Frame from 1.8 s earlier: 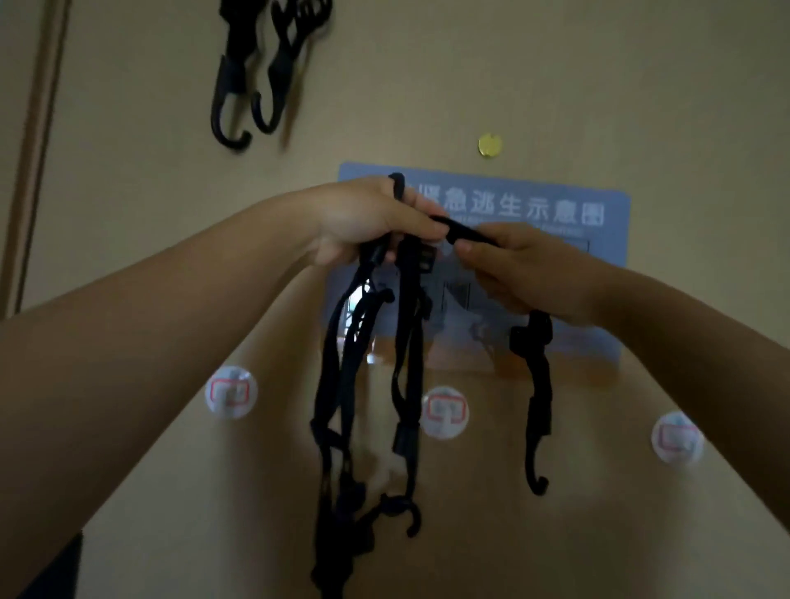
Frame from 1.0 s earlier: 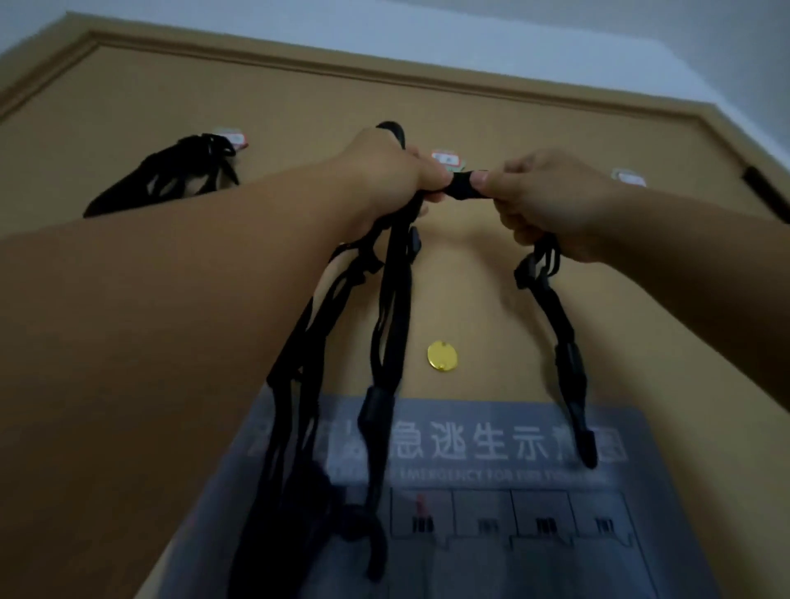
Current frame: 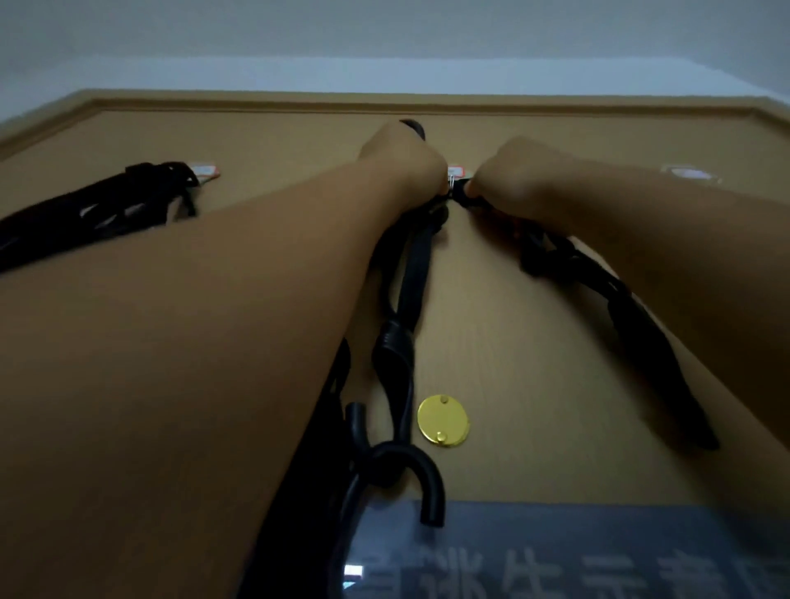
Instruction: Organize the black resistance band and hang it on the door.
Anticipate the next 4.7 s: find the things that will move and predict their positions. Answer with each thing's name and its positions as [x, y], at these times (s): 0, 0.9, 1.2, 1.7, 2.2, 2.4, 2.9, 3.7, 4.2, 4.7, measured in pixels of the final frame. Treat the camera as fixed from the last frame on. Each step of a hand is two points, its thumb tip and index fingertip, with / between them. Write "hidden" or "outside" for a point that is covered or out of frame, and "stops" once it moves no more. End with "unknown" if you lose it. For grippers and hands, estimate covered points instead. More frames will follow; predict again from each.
black resistance band with hooks: [462, 191] [460, 250] stops
left hand: [442, 173]/[430, 175] [262, 483]/[288, 541] unknown

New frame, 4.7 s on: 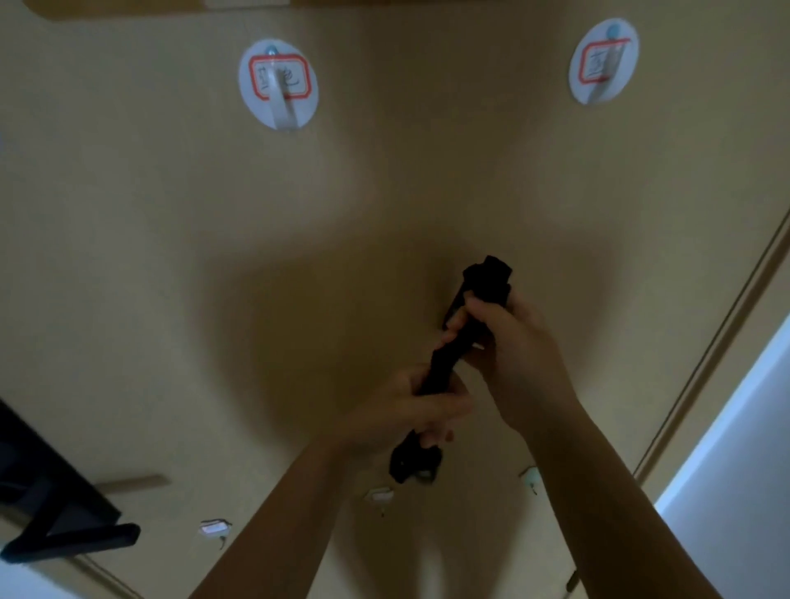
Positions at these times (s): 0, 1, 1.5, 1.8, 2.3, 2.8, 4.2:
black resistance band with hooks: [459, 343] outside hidden hidden hidden hidden hidden
left hand: [484, 396]/[464, 409] outside unknown
right hand: [462, 298]/[454, 289] outside unknown

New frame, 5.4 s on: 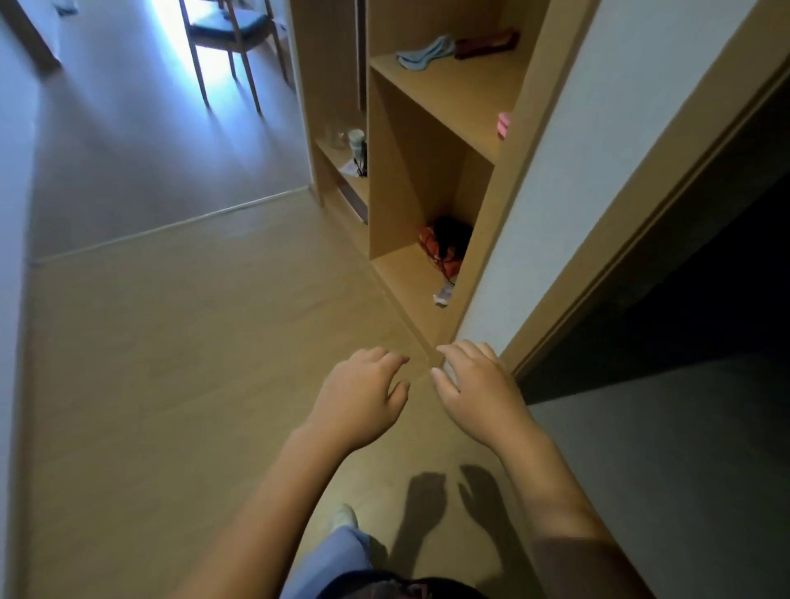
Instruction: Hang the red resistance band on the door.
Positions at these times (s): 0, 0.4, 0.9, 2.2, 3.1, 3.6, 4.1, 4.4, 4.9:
red striped resistance band: [485, 44] [485, 44] [485, 44] [486, 24] [508, 51] [515, 50] [466, 87] [429, 125] [387, 223]
left hand: [411, 374]/[410, 346] [388, 220]/[391, 209] [423, 113]/[423, 113] [465, 37]/[474, 29] [487, 55]/[486, 50] [487, 50]/[493, 45] [444, 66]/[454, 54] [400, 93]/[417, 91] [370, 181]/[379, 191]
right hand: [432, 360]/[434, 338] [406, 215]/[410, 213] [437, 101]/[439, 104] [445, 37]/[453, 42] [466, 41]/[474, 44] [493, 53]/[517, 13] [454, 73]/[456, 67] [412, 112]/[416, 103] [368, 208]/[367, 204]

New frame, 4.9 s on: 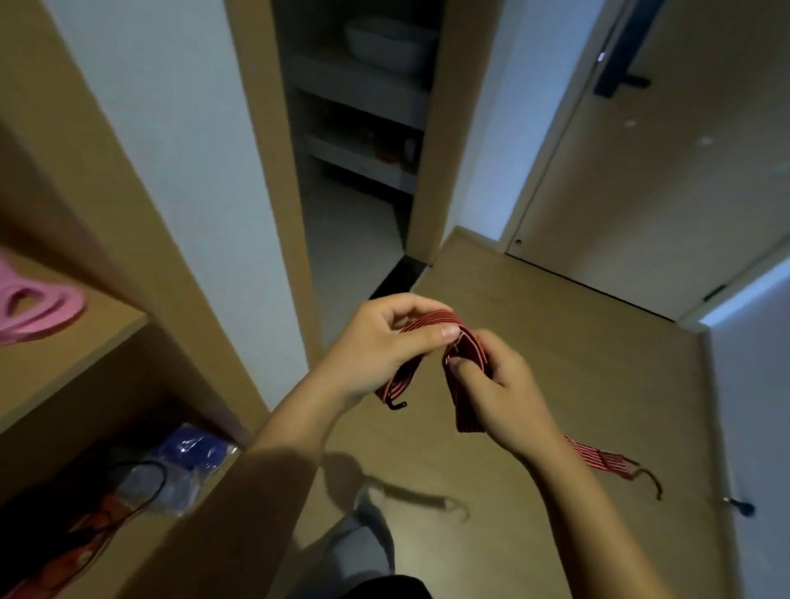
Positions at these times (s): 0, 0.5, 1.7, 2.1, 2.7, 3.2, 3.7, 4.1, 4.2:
red striped resistance band: [447, 331] [608, 208] [732, 135] [716, 107] [721, 14] outside outside outside outside
left hand: [454, 330]/[459, 315] [605, 213]/[616, 204] [715, 145]/[716, 133] [728, 95]/[730, 84] outside outside outside outside outside
right hand: [446, 356]/[442, 359] [614, 224]/[585, 241] [727, 152]/[720, 165] [707, 118]/[704, 107] [721, 7]/[705, 10] outside outside outside outside

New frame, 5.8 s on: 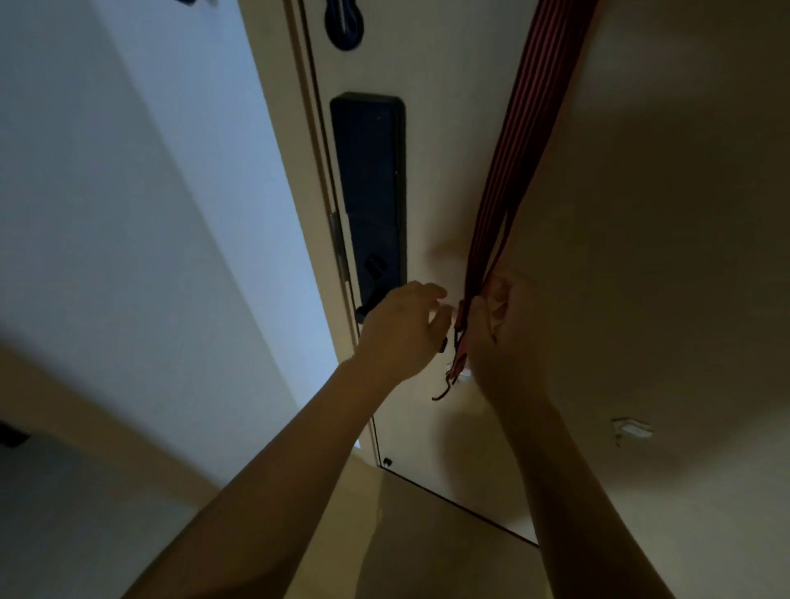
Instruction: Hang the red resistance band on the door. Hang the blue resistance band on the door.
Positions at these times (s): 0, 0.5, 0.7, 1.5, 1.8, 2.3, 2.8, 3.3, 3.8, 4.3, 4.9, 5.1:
left hand: [447, 300]/[446, 284] [130, 565]/[147, 529] outside unknown
right hand: [477, 290]/[486, 277] [123, 540]/[137, 500] outside unknown

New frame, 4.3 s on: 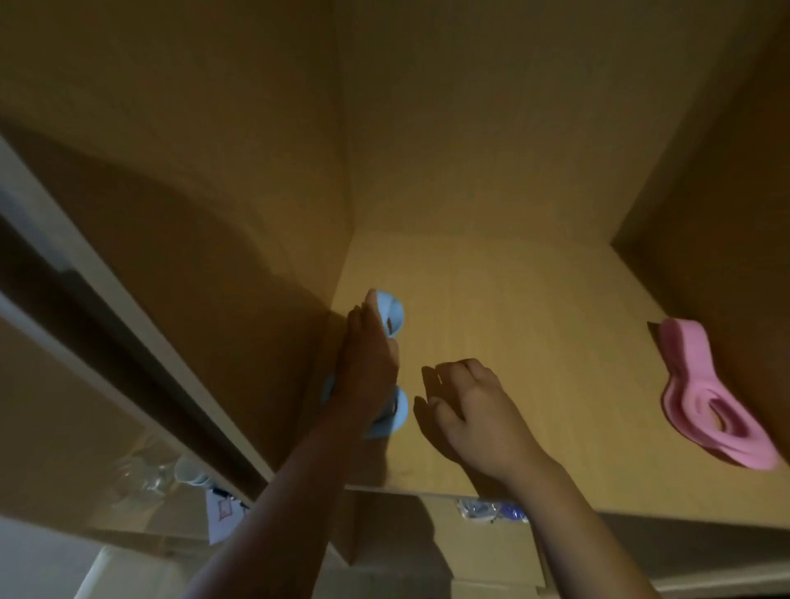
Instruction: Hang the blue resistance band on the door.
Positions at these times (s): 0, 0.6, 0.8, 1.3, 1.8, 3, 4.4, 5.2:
blue resistance band: [389, 333] [536, 457] [651, 532] outside hidden hidden hidden hidden
left hand: [382, 333]/[378, 295] [520, 475]/[545, 414] [629, 553]/[667, 483] outside unknown
right hand: [430, 390]/[433, 364] [547, 492]/[544, 487] [654, 566]/[677, 566] outside unknown

